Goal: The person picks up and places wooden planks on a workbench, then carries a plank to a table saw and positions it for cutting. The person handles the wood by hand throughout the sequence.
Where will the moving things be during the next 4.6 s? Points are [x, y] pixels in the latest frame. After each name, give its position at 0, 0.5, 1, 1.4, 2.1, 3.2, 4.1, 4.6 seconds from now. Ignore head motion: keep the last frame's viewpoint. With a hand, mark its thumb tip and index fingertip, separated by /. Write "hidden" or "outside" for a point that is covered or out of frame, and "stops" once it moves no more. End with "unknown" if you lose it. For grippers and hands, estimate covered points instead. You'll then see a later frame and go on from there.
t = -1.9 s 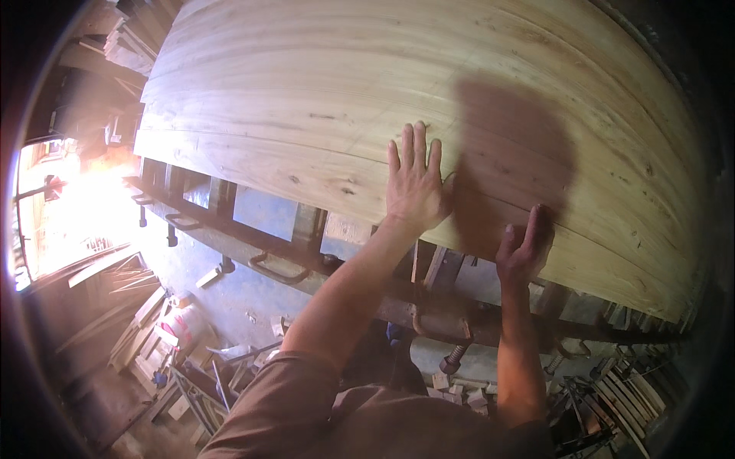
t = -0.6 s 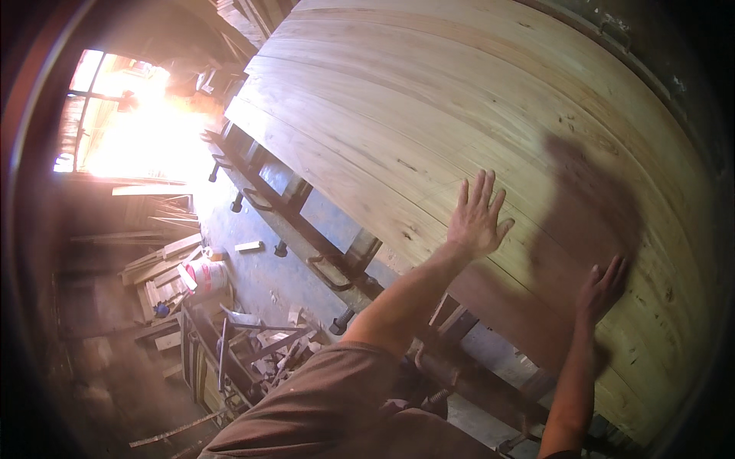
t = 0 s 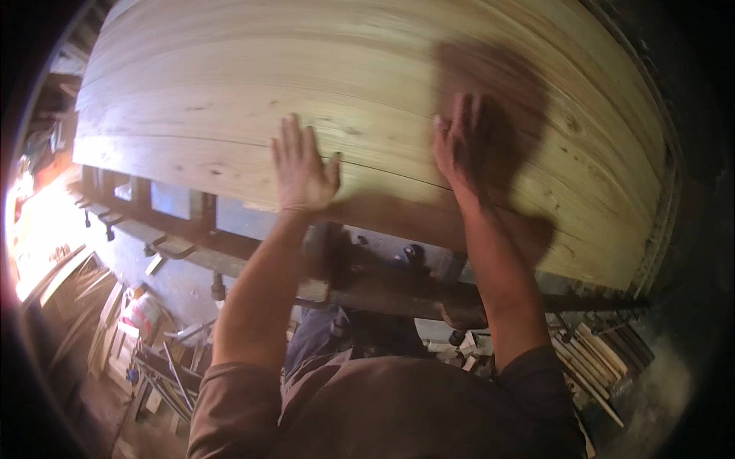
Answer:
long pale wooden plank with a dark edge knot: [345, 194] [396, 205] [452, 215] [523, 245] [567, 260] [551, 258] [546, 252] [531, 244]
left hand: [336, 154]/[307, 126] [323, 151]/[302, 121] [359, 140]/[335, 116] [549, 203]/[537, 176] [553, 208]/[544, 187] [594, 239]/[587, 226] [594, 239]/[586, 225] unknown
right hand: [443, 118]/[469, 95] [532, 185]/[557, 176] [530, 179]/[557, 173] [580, 222]/[594, 206] [616, 229]/[631, 222] [615, 225]/[627, 217] stops

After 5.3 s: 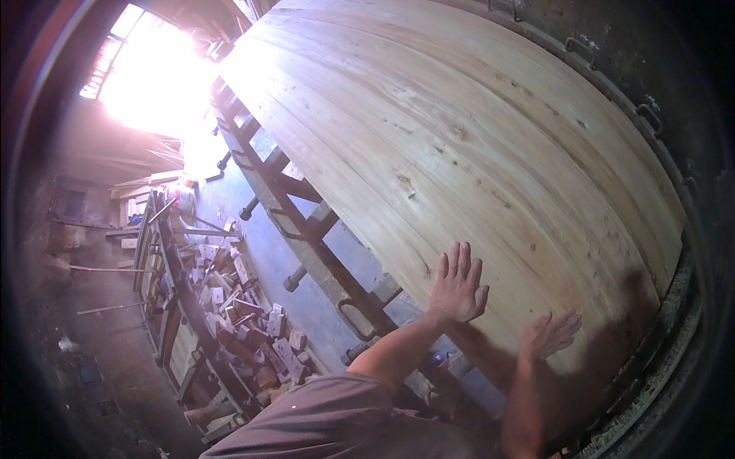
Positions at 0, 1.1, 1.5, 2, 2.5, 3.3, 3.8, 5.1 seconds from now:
long pale wooden plank with a dark edge knot: [393, 247] [413, 265] [441, 291] [466, 319] [473, 340] [446, 309] [425, 276] [409, 249]
left hand: [484, 288]/[476, 259] [480, 286]/[473, 256] [477, 285]/[470, 256] [497, 331]/[489, 297] [501, 353]/[499, 316] [494, 366]/[495, 322] [503, 363]/[506, 325] [503, 370]/[507, 330]
right hand: [550, 316]/[574, 310] [544, 316]/[573, 311] [543, 313]/[571, 311] [541, 316]/[569, 307] [587, 402]/[580, 401] [604, 381]/[603, 385] [595, 392]/[603, 388] [605, 377]/[610, 374]

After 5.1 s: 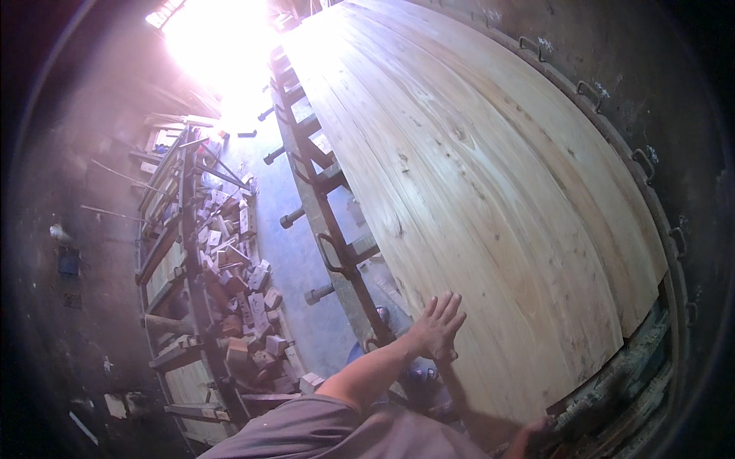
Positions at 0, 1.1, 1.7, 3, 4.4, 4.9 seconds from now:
long pale wooden plank with a dark edge knot: [396, 224] [390, 230] [419, 248] [407, 288] [308, 264] [290, 276]
left hand: [449, 353]/[461, 313] [426, 295]/[423, 292] [428, 293]/[420, 286] [439, 298]/[439, 287] [183, 302]/[226, 266] [175, 312]/[213, 277]
right hand: [554, 412]/[559, 412] [527, 406]/[528, 400] [520, 423]/[522, 416] [503, 435]/[519, 423] unknown

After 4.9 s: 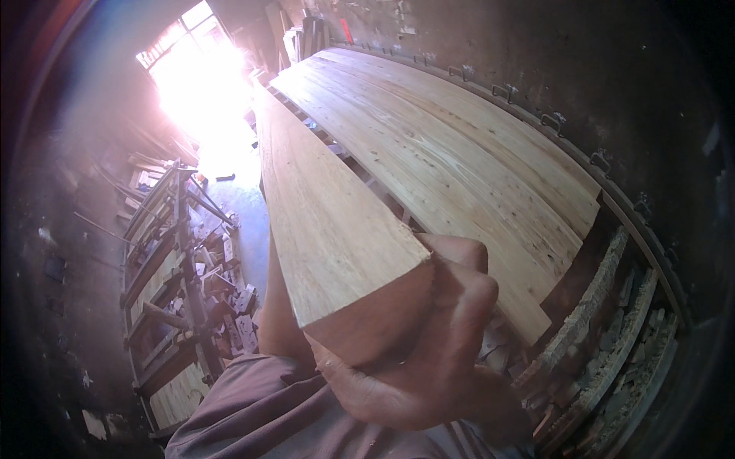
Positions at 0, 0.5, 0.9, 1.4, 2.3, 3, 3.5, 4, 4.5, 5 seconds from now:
long pale wooden plank with a dark edge knot: [316, 189] [354, 174] [345, 180] [378, 201] [386, 226] [353, 187] stops
long pale wooden plank with small knots: [408, 184] [408, 184] [408, 184] [408, 184] [408, 184] [403, 186] [384, 181] [384, 170] [365, 182] [334, 198]
left hand: [266, 151]/[300, 132] [272, 141]/[308, 127] [275, 151]/[311, 136] [393, 208]/[394, 218] [403, 241]/[396, 237] [444, 228]/[440, 234] [432, 221]/[440, 224] [395, 174]/[399, 182] [368, 188]/[374, 192] [285, 164]/[285, 163]
right hand: [321, 338]/[403, 249] [332, 343]/[426, 250] [361, 336]/[445, 246] [488, 326]/[502, 308] [491, 352]/[495, 353] [557, 355]/[548, 350] [531, 309]/[524, 307] [510, 252]/[481, 239] [472, 296]/[447, 279] [362, 266]/[326, 277]

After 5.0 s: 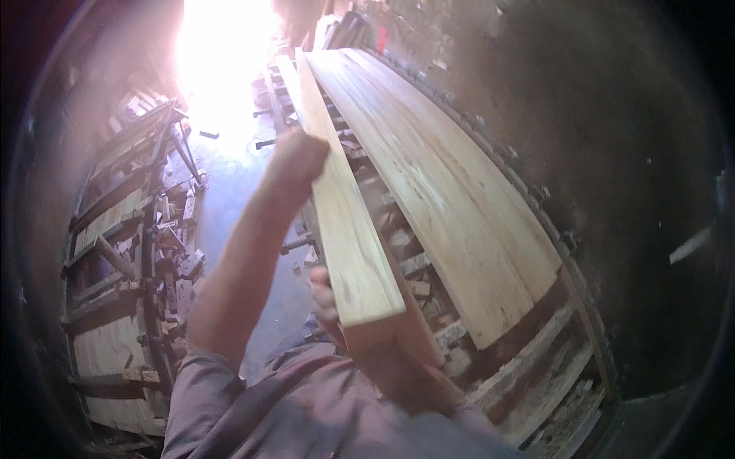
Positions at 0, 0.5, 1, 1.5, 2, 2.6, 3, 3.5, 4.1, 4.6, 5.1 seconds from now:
long pale wooden plank with small knots: [338, 195] [304, 121] [333, 122] [358, 132] [334, 209] [275, 190] [306, 188] [328, 200] [293, 202] [325, 224] [339, 203]
left hand: [321, 149]/[319, 147] [309, 123]/[306, 109] [327, 124]/[324, 108] [301, 132]/[300, 101] [325, 170]/[332, 164] [271, 152]/[287, 156] [274, 160]/[305, 150] [269, 159]/[307, 136] [257, 164]/[289, 155] [280, 184]/[313, 168] [336, 248]/[347, 244]
right hand: [369, 273]/[330, 273] [376, 202]/[356, 193] [393, 196]/[350, 178] [375, 215]/[328, 191] [384, 281]/[369, 268] [403, 252]/[385, 228] [408, 204]/[365, 183] [444, 116]/[377, 133] [427, 136]/[362, 144] [421, 201]/[381, 186] [393, 313]/[392, 287]

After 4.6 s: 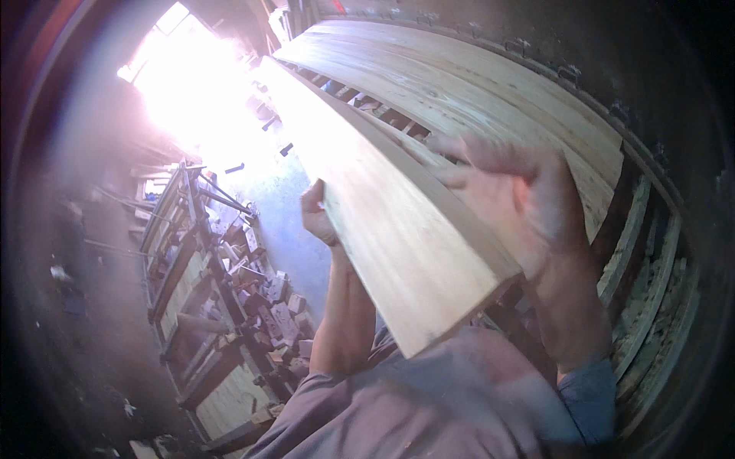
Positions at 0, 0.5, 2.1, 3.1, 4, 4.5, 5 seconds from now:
long pale wooden plank with small knots: [379, 201] [383, 174] [393, 157] [318, 132] [293, 116] [307, 118] [287, 98]
left hand: [313, 186]/[338, 154] [400, 219]/[410, 209] [422, 218]/[430, 221] [332, 163]/[348, 163] [283, 110]/[294, 109] [287, 107]/[300, 110] [275, 97]/[288, 100]
right hand: [482, 136]/[421, 138] [486, 260]/[472, 233] [528, 267]/[522, 270] [372, 187]/[384, 190] [332, 192]/[355, 196] [350, 184]/[371, 198] [292, 128]/[312, 136]

